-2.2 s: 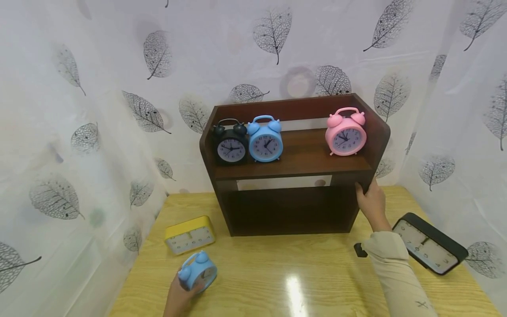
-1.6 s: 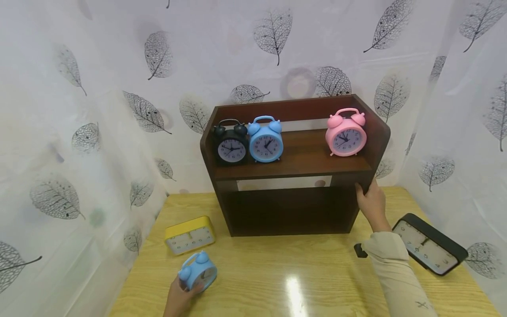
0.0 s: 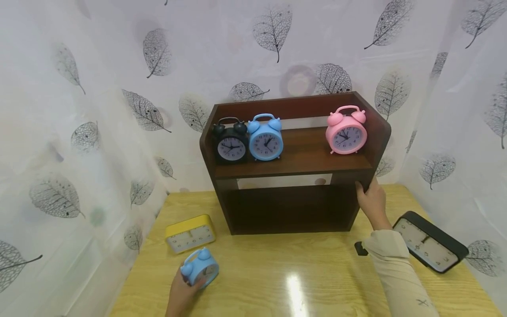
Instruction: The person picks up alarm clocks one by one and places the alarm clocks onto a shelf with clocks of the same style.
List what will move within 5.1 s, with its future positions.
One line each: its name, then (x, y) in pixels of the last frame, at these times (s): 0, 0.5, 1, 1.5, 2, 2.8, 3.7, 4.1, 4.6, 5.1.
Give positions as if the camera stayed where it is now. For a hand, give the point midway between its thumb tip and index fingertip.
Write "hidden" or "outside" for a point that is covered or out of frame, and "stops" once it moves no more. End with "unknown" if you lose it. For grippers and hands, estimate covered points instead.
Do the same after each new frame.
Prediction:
light blue twin-bell alarm clock: (200, 269) (201, 269) (200, 270) (199, 269) (199, 261) (197, 237) (226, 212) (242, 201) (268, 186) (286, 168)
left hand: (195, 272) (197, 273) (197, 272) (197, 270) (197, 263) (194, 238) (222, 213) (237, 201) (264, 184) (281, 167)

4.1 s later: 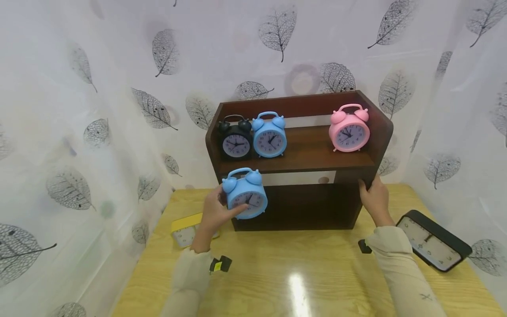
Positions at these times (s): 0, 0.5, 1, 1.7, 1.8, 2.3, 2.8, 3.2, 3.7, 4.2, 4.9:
light blue twin-bell alarm clock: (246, 196) (272, 182) (289, 165) (306, 148) (307, 148) (313, 148) (315, 147) (315, 146) (314, 144) (314, 143) (313, 140)
left hand: (241, 196) (267, 180) (285, 163) (300, 143) (301, 142) (307, 142) (309, 141) (310, 140) (308, 138) (303, 143) (300, 140)

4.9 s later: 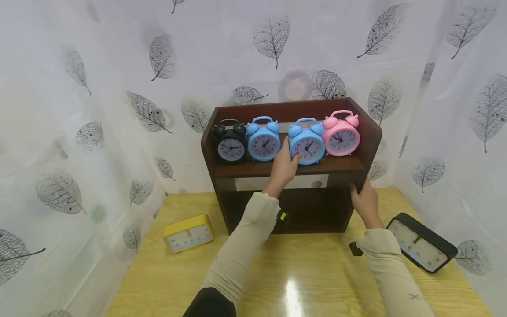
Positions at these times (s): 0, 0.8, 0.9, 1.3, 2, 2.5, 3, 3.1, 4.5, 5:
left hand: (294, 144) (293, 141) (293, 141) (293, 140) (295, 140) (299, 146) (301, 166) (296, 172) (217, 206) (201, 214)

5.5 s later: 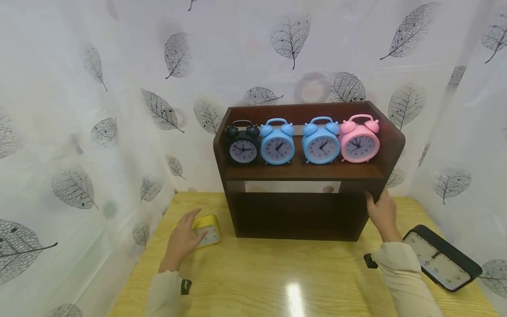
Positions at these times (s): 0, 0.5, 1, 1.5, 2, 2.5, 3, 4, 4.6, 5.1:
left hand: (203, 220) (205, 222) (207, 223) (207, 223) (199, 220) (195, 225) (189, 228) (188, 233) (192, 238) (192, 239)

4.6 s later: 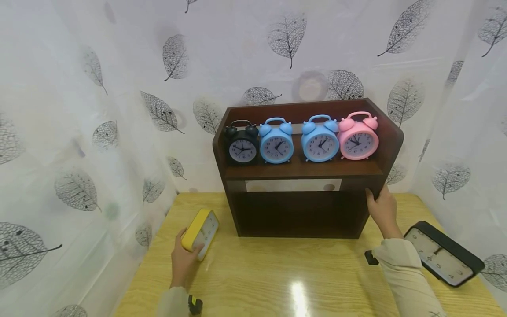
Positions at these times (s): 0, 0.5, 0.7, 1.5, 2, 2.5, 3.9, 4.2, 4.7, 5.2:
yellow rectangular alarm clock: (200, 235) (200, 234) (200, 234) (199, 235) (199, 235) (198, 236) (192, 231) (186, 228) (180, 226) (189, 218)
left hand: (194, 237) (194, 239) (193, 240) (197, 244) (196, 245) (194, 245) (188, 243) (181, 240) (175, 235) (183, 228)

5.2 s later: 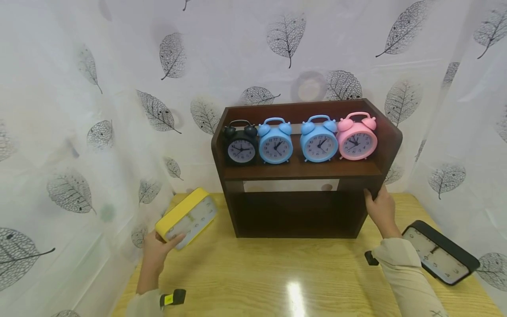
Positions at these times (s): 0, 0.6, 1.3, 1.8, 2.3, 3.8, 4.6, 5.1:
yellow rectangular alarm clock: (187, 219) (206, 215) (238, 214) (266, 215) (287, 215) (315, 203) (320, 204) (323, 206)
left hand: (181, 230) (198, 224) (229, 221) (256, 220) (276, 217) (305, 204) (310, 205) (313, 207)

